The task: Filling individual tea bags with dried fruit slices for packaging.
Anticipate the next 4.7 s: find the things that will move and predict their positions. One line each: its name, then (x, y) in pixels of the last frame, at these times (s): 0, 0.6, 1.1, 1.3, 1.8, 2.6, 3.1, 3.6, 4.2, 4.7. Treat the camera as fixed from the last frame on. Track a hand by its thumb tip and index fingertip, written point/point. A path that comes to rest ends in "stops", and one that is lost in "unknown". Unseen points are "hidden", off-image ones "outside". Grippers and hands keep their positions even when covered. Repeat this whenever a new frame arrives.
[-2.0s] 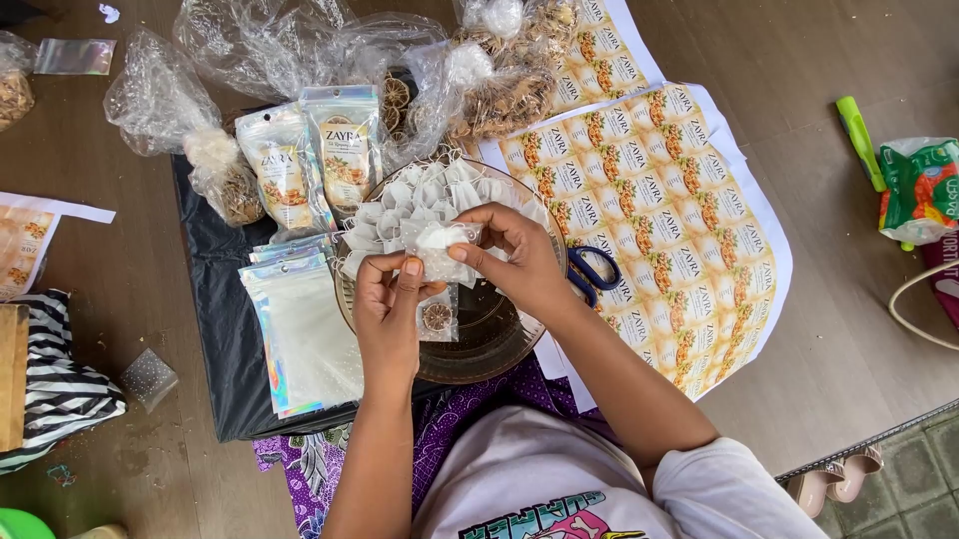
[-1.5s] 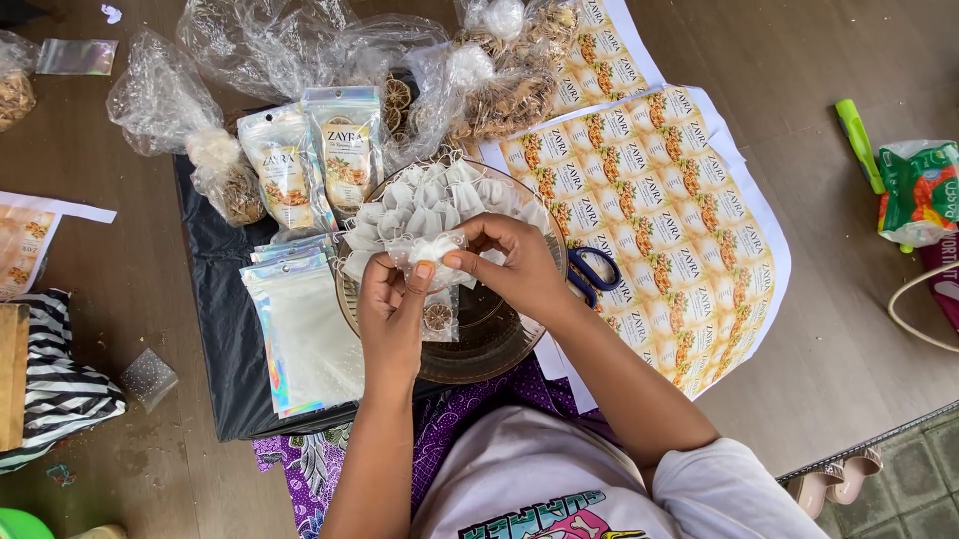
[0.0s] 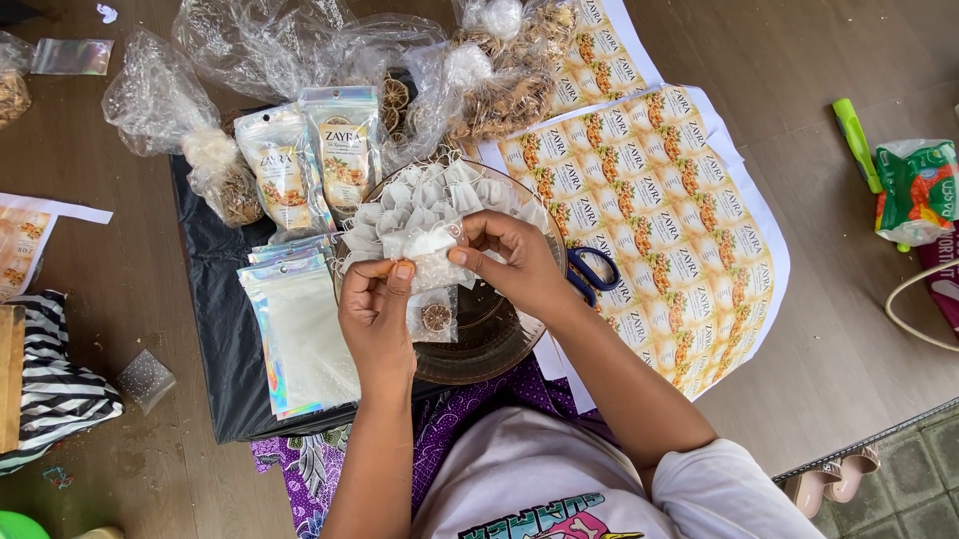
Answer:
clear sachet filled with tea bag and citrus slice: (433, 256) (442, 245) (434, 246) (433, 247) (426, 252) (416, 251) (423, 253) (430, 253) (456, 240) (454, 284)
left hand: (402, 264)/(398, 267) (432, 267)/(421, 260) (410, 266)/(406, 264) (410, 265)/(407, 265) (400, 261)/(404, 255) (425, 270)/(429, 255) (408, 266)/(401, 249) (415, 265)/(410, 263) (396, 262)/(383, 236) (347, 280)/(352, 248)
right hand: (452, 249)/(452, 243) (470, 233)/(466, 227) (455, 245)/(454, 235) (459, 245)/(455, 235) (449, 248)/(447, 240) (446, 260)/(452, 223) (450, 251)/(454, 249) (452, 248)/(451, 235) (472, 222)/(466, 215) (458, 266)/(450, 257)

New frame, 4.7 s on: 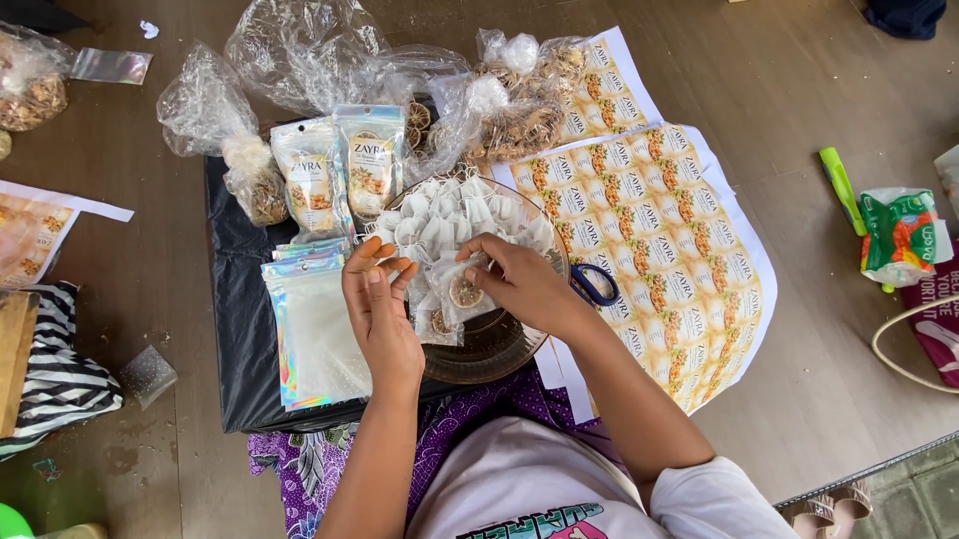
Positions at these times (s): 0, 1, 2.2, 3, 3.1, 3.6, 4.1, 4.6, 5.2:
frosted dotted plastic sachet: hidden hidden (400, 279) (444, 234) (451, 236) (455, 237) (460, 253) (456, 251) (461, 239)
left hand: (373, 272)/(379, 245) (286, 304)/(292, 283) (356, 281)/(334, 244) (438, 235)/(405, 205) (446, 240)/(415, 208) (451, 247)/(420, 224) (454, 249)/(424, 215) (448, 247)/(436, 230) (464, 250)/(434, 216)
right hand: (474, 268)/(465, 261) (372, 382)/(362, 371) (445, 267)/(446, 242) (476, 245)/(492, 187) (469, 247)/(486, 190) (474, 251)/(482, 211) (468, 251)/(471, 242) (475, 248)/(466, 250) (485, 233)/(477, 237)

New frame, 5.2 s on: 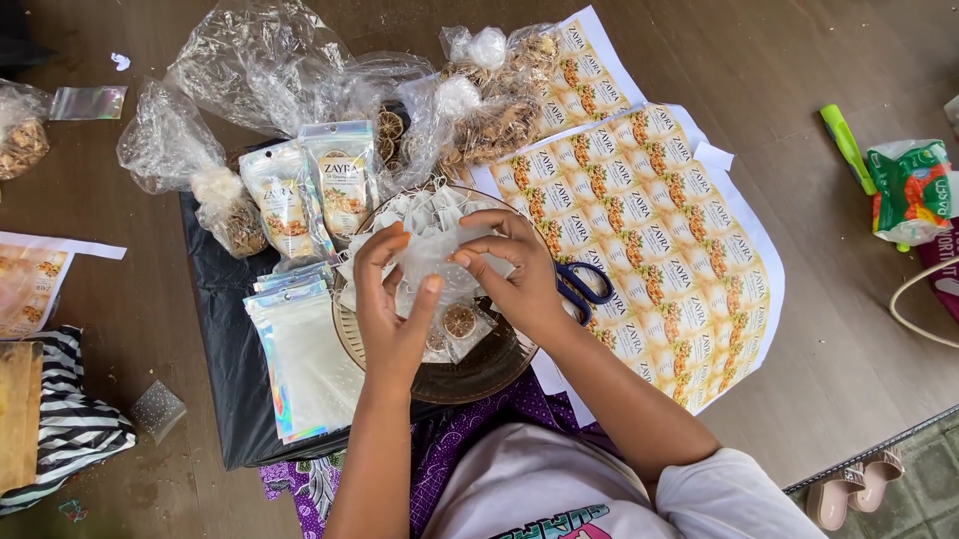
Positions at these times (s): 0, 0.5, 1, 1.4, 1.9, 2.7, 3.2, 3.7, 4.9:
frosted dotted plastic sachet: (436, 262) (441, 254) (440, 251) (441, 258) (439, 255) (359, 241) (367, 243) (384, 241) (398, 243)
white tea bag: hidden hidden hidden hidden hidden hidden hidden (503, 287) (450, 225)
left hand: (438, 276)/(406, 241) (445, 272)/(443, 267) (430, 267)/(426, 272) (431, 270)/(427, 271) (426, 270)/(422, 245) (370, 262)/(370, 266) (377, 264)/(374, 265) (388, 262)/(388, 268) (398, 262)/(401, 264)
right hand: (461, 252)/(453, 257) (464, 251)/(456, 258) (444, 268)/(454, 258) (438, 268)/(454, 254) (447, 262)/(445, 260) (448, 277)/(436, 264) (448, 260)/(433, 242) (509, 293)/(499, 263) (452, 231)/(477, 198)

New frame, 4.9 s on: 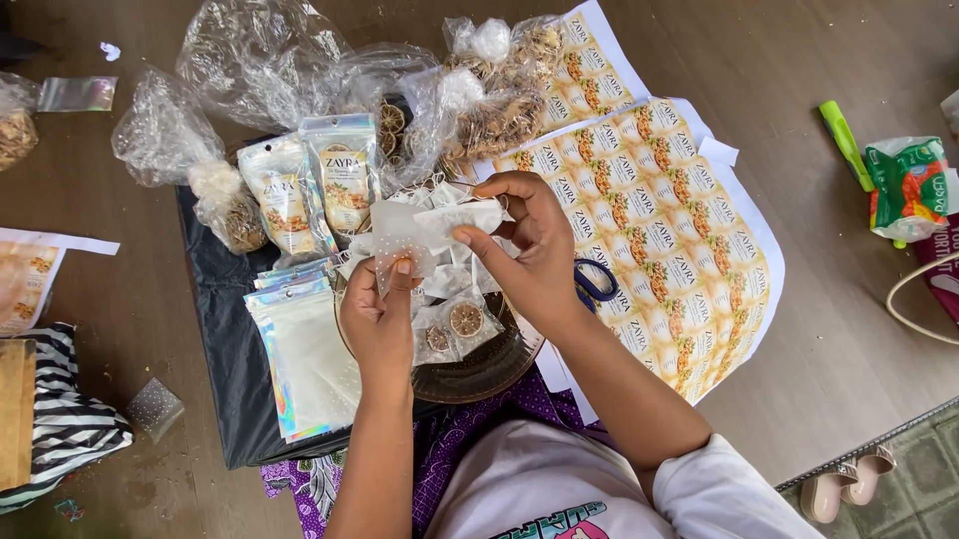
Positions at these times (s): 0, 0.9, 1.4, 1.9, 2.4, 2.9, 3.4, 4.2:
frosted dotted plastic sachet: (402, 240) (427, 255) (424, 250) (425, 252) (422, 255) (422, 254) (422, 247) (414, 266)
white tea bag: (457, 222) (451, 242) (435, 260) (429, 266) (423, 271) (420, 272) (423, 271) (418, 285)
left hand: (403, 259)/(405, 261) (433, 273)/(425, 259) (439, 270)/(424, 248) (442, 272)/(424, 250) (439, 273)/(425, 246) (446, 281)/(422, 249) (421, 274)/(422, 252) (395, 263)/(417, 261)
right hand: (459, 228)/(484, 195) (450, 233)/(452, 215) (446, 249)/(433, 239) (452, 256)/(424, 247) (432, 262)/(424, 263) (421, 265)/(426, 262) (423, 261)/(422, 261) (422, 276)/(417, 259)

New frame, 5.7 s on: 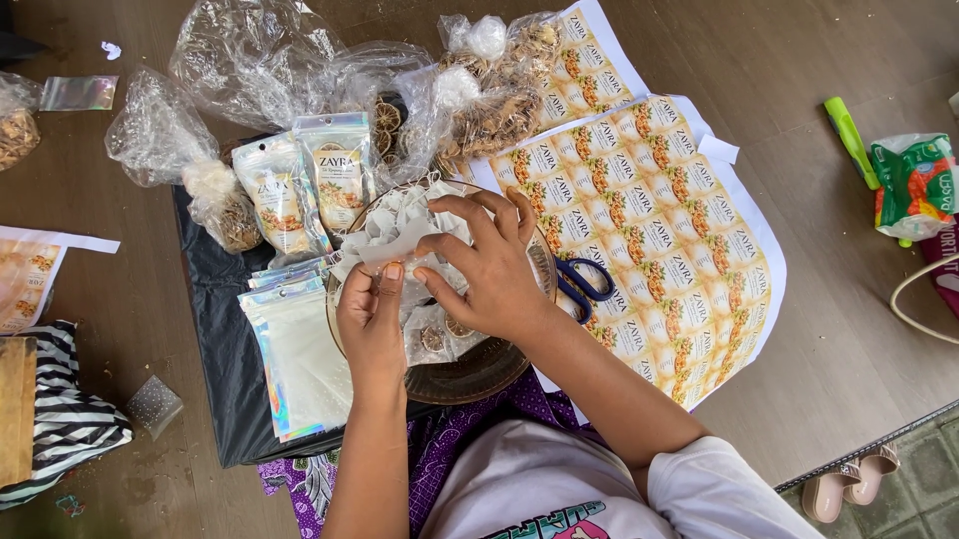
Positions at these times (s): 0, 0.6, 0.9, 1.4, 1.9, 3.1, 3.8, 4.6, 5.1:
frosted dotted plastic sachet: (400, 262) (399, 265) (400, 263) (397, 257) (406, 241) (406, 255) (408, 259) (401, 260) (396, 257)
white tea bag: (411, 281) (409, 284) (411, 282) (409, 277) (410, 255) (410, 266) (407, 277) stops
left hand: (399, 260)/(404, 261) (398, 266)/(405, 262) (410, 266)/(408, 261) (400, 264)/(401, 256) (424, 272)/(402, 252) (434, 275)/(411, 256) (427, 271)/(412, 252) (400, 266)/(411, 260) (400, 264)/(407, 255)

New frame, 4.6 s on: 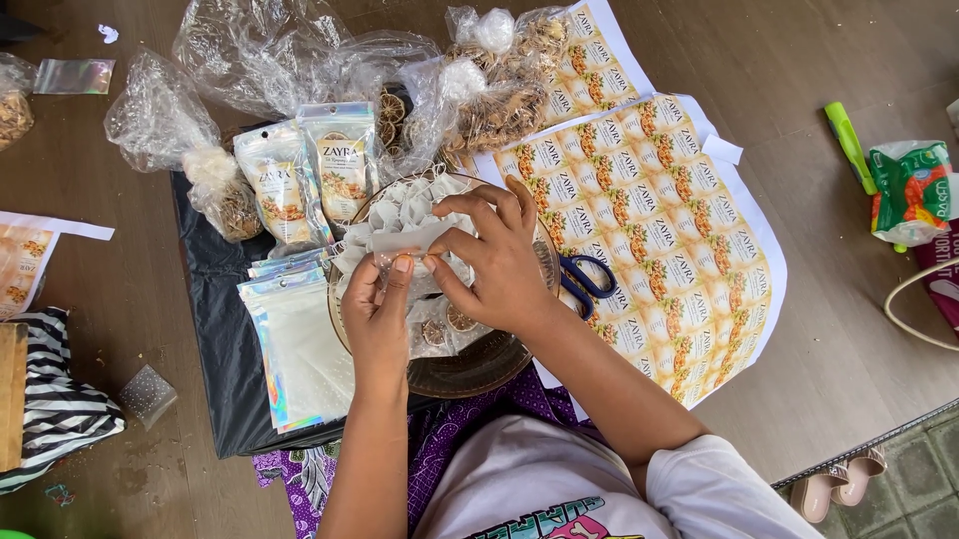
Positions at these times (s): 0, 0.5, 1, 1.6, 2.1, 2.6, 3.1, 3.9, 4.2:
frosted dotted plastic sachet: (408, 252) (403, 248) (393, 252) (373, 251) (376, 250) (375, 253) (374, 241) (410, 261) (415, 263)
white tea bag: (415, 274) (413, 272) (408, 270) (393, 259) (394, 259) (396, 260) (396, 260) (423, 270) (424, 272)
dried citrus slice: hidden hidden hidden hidden hidden (377, 91) (391, 168) (429, 214) (424, 229)
left hand: (406, 258)/(417, 251) (407, 255)/(413, 247) (388, 255)/(386, 239) (361, 264)/(356, 247) (362, 266)/(365, 247) (363, 264)/(368, 248) (374, 255)/(369, 235) (413, 255)/(406, 235) (406, 257)/(405, 246)
right hand: (427, 252)/(438, 255) (421, 258)/(429, 255) (445, 198)/(434, 157) (407, 101)/(390, 112) (408, 122)/(370, 95) (389, 87)/(376, 91) (406, 165)/(397, 156) (445, 213)/(443, 189) (437, 220)/(430, 201)

